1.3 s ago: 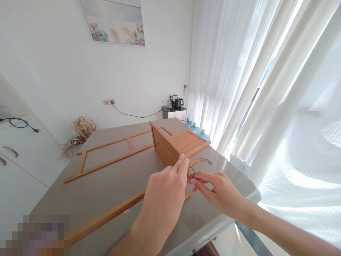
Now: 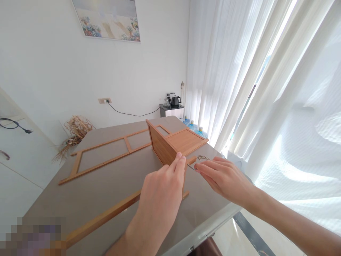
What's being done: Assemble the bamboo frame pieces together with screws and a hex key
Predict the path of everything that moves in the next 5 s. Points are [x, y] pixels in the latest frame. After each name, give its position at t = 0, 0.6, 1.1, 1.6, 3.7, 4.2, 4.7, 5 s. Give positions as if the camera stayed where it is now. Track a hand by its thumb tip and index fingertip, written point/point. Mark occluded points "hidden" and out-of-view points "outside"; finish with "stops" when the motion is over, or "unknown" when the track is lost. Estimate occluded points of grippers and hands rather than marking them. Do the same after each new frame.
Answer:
metal hex key: [191, 168] [192, 166] [200, 190] [190, 187] hidden hidden hidden hidden
bamboo ladder-shaped side frame: [104, 217] [100, 220] [97, 221] [89, 222] [136, 204] [126, 234] [102, 213] [99, 209]
bamboo shelf panel: [163, 146] [162, 147] [163, 145] [167, 149] [172, 150] [169, 154] [165, 151] [165, 151]
left hand: [176, 172]/[182, 161] [179, 172]/[184, 159] [182, 170]/[187, 161] [179, 212]/[181, 203] [174, 194]/[174, 188] [175, 199]/[177, 193] [180, 201]/[180, 199] [179, 203]/[180, 200]
right hand: [202, 170]/[200, 174] [201, 170]/[198, 173] [206, 193]/[202, 197] [194, 188]/[191, 195] [188, 190]/[187, 186] [190, 179]/[189, 179] [210, 164]/[209, 165] [211, 157]/[212, 155]

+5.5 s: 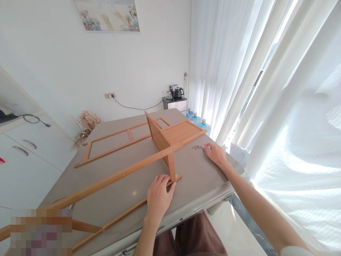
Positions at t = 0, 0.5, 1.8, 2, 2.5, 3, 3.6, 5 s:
bamboo ladder-shaped side frame: [99, 186] [110, 182] [110, 181] [106, 183] [97, 187] [94, 188] [98, 188] [131, 188]
brass screw: hidden hidden hidden hidden [211, 151] [209, 154] [178, 171] hidden
right hand: [204, 147]/[206, 145] [182, 177]/[180, 172] [206, 146]/[206, 145] [204, 149]/[205, 146] [206, 152]/[206, 149] [208, 155]/[208, 155] [184, 170]/[183, 173] unknown

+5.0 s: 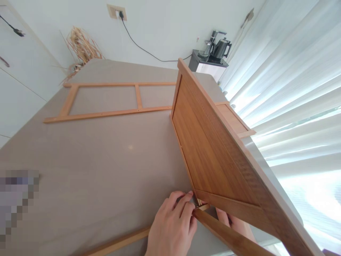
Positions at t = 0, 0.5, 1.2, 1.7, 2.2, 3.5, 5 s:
bamboo ladder-shaped side frame: [123, 242] [131, 236] [91, 245] [37, 239] [39, 238] [47, 239] [62, 241]
bamboo shelf panel: [213, 146] [215, 151] [199, 140] [202, 139] [204, 144] [204, 145] [202, 142]
brass screw: hidden hidden hidden [214, 233] [200, 222] [200, 218] hidden
left hand: [187, 211]/[195, 213] [185, 210]/[193, 213] [195, 214]/[198, 210] [200, 225]/[206, 216] [198, 228]/[206, 223] [200, 227]/[205, 223] [202, 219]/[207, 216]

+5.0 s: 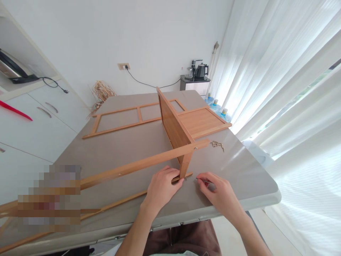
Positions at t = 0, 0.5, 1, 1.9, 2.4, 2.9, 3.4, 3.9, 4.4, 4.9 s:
metal hex key: [202, 180] [200, 177] [194, 174] [193, 181] [190, 179] [189, 181] [187, 179] [189, 180] stops
bamboo ladder-shaped side frame: [101, 177] [100, 176] [99, 176] [102, 173] [92, 176] [89, 176] [86, 177] [89, 177] stops
right hand: [200, 180]/[198, 182] [199, 175]/[199, 177] [197, 177]/[195, 178] [193, 182]/[189, 185] [191, 182]/[189, 187] [190, 183]/[188, 186] [190, 182]/[189, 176] [194, 182]/[193, 178] [195, 182]/[191, 181] [196, 182]/[191, 182]

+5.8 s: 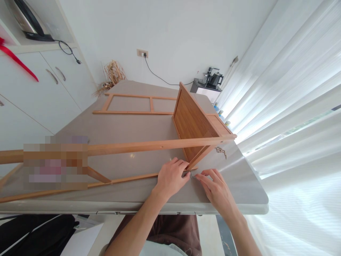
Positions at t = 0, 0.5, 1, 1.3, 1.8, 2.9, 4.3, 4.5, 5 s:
bamboo ladder-shaped side frame: [102, 149] [103, 149] [103, 149] [103, 149] [104, 149] [120, 145] [117, 145] [117, 145] [110, 150]
left hand: [188, 172]/[188, 168] [188, 173]/[188, 169] [188, 172]/[188, 170] [187, 172]/[188, 170] [187, 171]/[189, 170] [189, 171]/[190, 160] stops

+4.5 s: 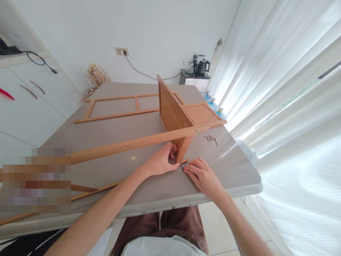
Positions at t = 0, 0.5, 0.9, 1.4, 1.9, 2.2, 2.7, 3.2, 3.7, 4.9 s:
metal hex key: [182, 168] [181, 166] [181, 166] [188, 170] [187, 171] [189, 168] [193, 169] [184, 168] stops
bamboo ladder-shaped side frame: [93, 153] [88, 159] [83, 159] [82, 157] [81, 159] [81, 160] [80, 159] [83, 157] [86, 157] [95, 152]
right hand: [188, 170]/[184, 170] [186, 169]/[183, 171] [184, 170]/[182, 171] [188, 172]/[185, 173] [187, 170]/[186, 171] [188, 169]/[186, 167] [190, 171]/[191, 172] [187, 168]/[185, 169] [189, 166]/[191, 159] [189, 168]/[185, 168]

